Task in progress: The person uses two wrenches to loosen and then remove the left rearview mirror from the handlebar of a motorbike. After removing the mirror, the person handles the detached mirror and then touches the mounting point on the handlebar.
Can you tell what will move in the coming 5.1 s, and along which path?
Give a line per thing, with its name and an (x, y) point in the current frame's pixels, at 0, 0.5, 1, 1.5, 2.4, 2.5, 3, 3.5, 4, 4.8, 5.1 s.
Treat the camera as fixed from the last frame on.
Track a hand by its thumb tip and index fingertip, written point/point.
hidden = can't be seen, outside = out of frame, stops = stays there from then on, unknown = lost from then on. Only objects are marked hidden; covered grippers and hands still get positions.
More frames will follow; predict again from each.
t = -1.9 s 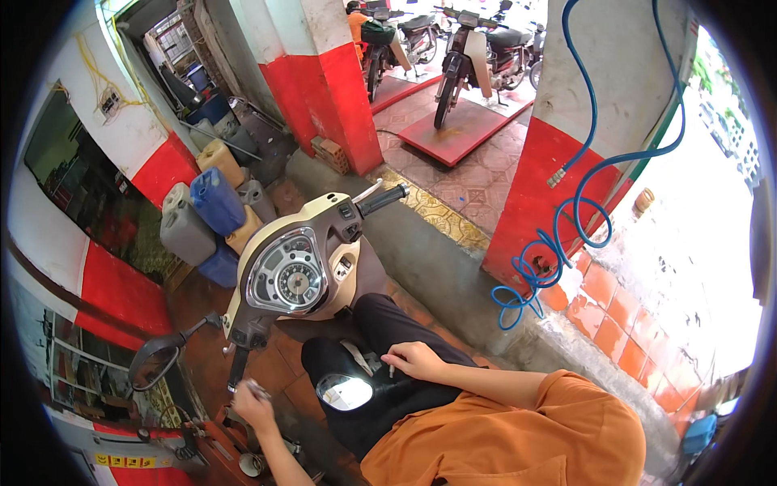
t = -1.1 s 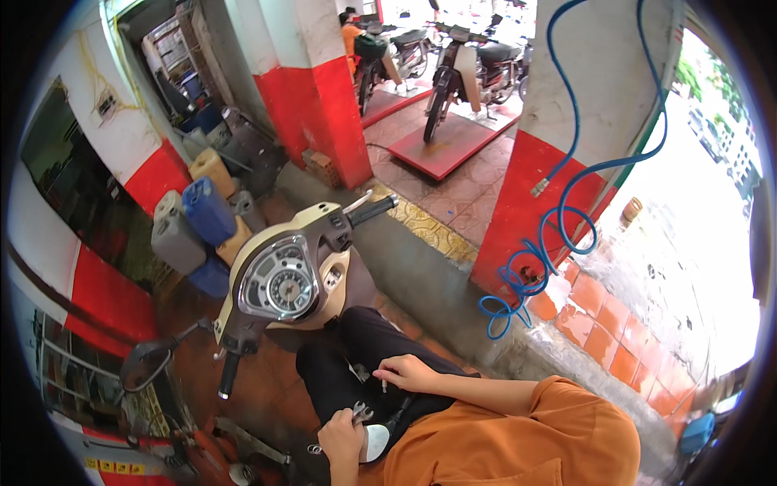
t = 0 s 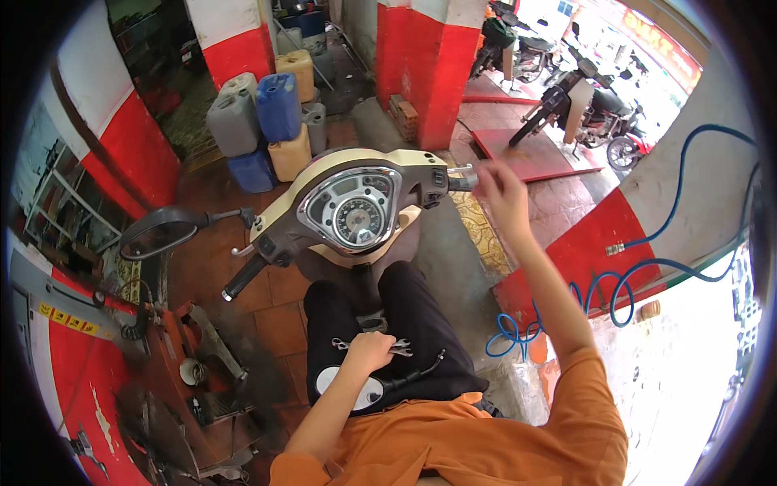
pair of metal wrenches: (379, 347) (369, 347) (365, 347) (367, 346) (365, 347) (360, 348) stops
small metal bolt: (420, 237) (434, 152) stops
left hand: (389, 349)/(387, 346) (380, 353)/(379, 348) (379, 355)/(378, 350) (381, 355)/(379, 349) (382, 355)/(378, 350) (379, 354)/(375, 349) (376, 357)/(373, 350) (377, 355)/(374, 349) (376, 356)/(372, 351) stops
right hand: (479, 175)/(476, 174) (434, 150)/(431, 148) (429, 156)/(429, 152) (429, 152)/(427, 149) (425, 154)/(426, 150) (425, 154)/(426, 151) (429, 155)/(426, 152) stops

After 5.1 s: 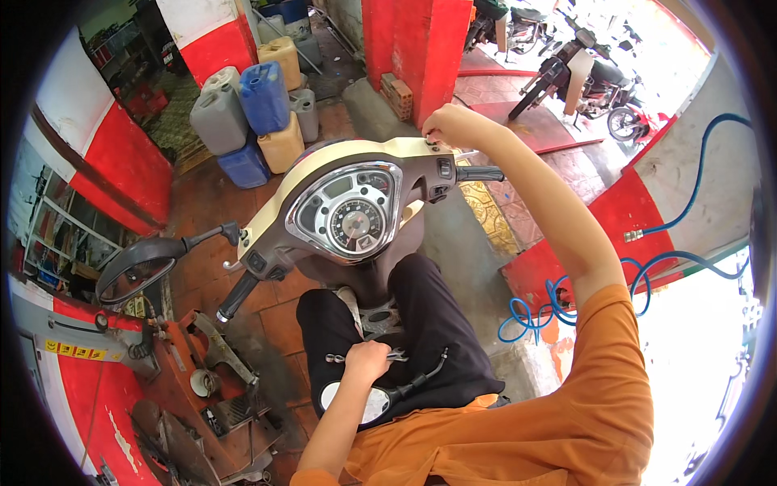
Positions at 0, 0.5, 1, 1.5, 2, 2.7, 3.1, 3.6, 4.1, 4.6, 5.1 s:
right hand: (435, 139)/(432, 139) (432, 140)/(434, 138) (433, 144)/(428, 140) (419, 141)/(435, 137) (431, 141)/(427, 137) (426, 145)/(435, 141) (425, 141)/(431, 136) (424, 142)/(438, 135) (432, 141)/(432, 138) (432, 136)/(428, 133) (439, 137)/(431, 132)

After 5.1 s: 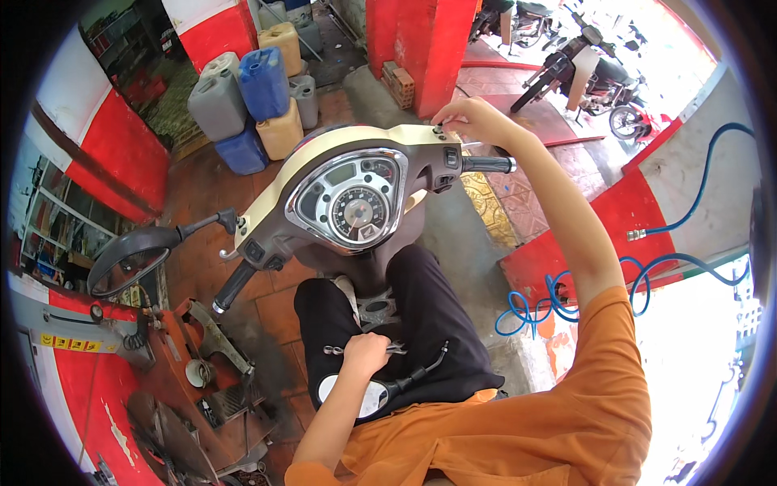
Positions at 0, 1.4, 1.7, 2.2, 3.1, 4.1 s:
right hand: (447, 126)/(438, 120) (440, 126)/(445, 119) (440, 125)/(440, 119) (443, 128)/(453, 124) (446, 127)/(441, 124) (442, 131)/(439, 123)

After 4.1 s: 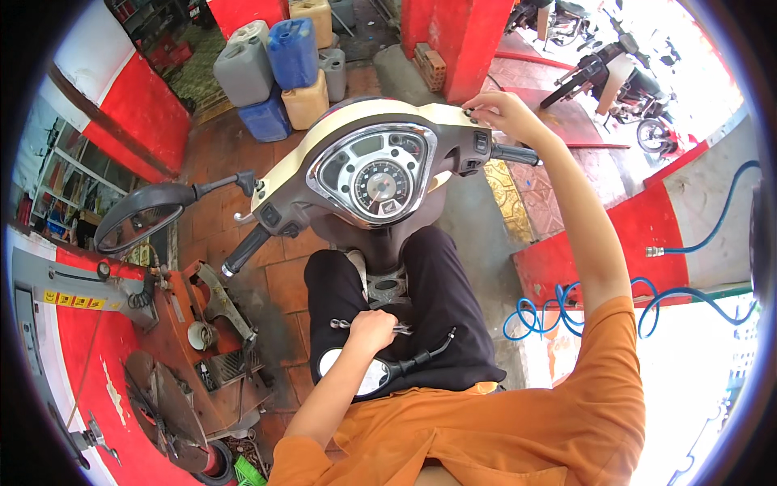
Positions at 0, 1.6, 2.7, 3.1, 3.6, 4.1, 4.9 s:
right hand: (470, 115)/(468, 107) (470, 110)/(469, 106) (471, 113)/(467, 107) (477, 111)/(479, 107) (475, 110)/(472, 105) (468, 109)/(466, 106) (418, 370)/(414, 359)

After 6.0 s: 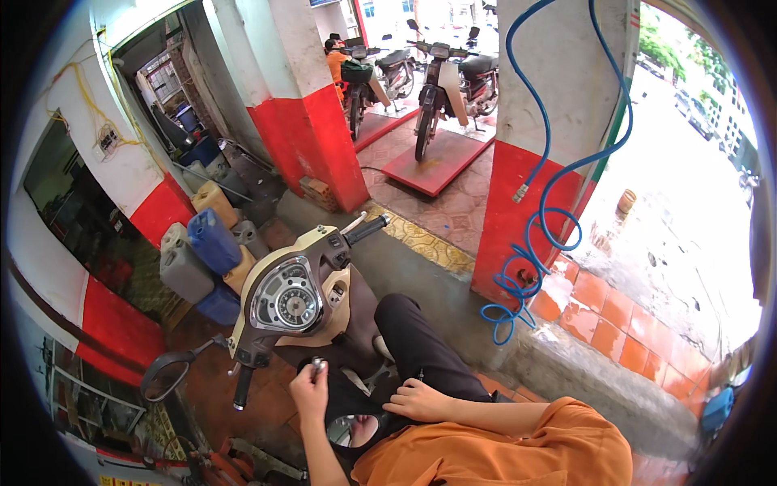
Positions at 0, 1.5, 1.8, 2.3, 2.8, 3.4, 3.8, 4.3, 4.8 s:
pair of metal wrenches: (317, 368) (234, 373) (238, 379) (239, 372) (240, 372) (237, 373) stops
black rearview mirror: (356, 430) (374, 330) (360, 204) (289, 146) (277, 160) (263, 177) (276, 169) stops
left hand: (324, 366)/(320, 373) (236, 373)/(237, 375) (240, 376)/(240, 379) (241, 371)/(239, 376) (242, 371)/(239, 375) (240, 372)/(237, 374) stops
right hand: (401, 410)/(389, 406) (409, 356)/(406, 346) (382, 247)/(381, 252) (301, 169)/(304, 177) (295, 183)/(300, 189) (287, 195)/(290, 201) (290, 187)/(297, 192) (290, 187)/(294, 194) (290, 190)/(295, 198)

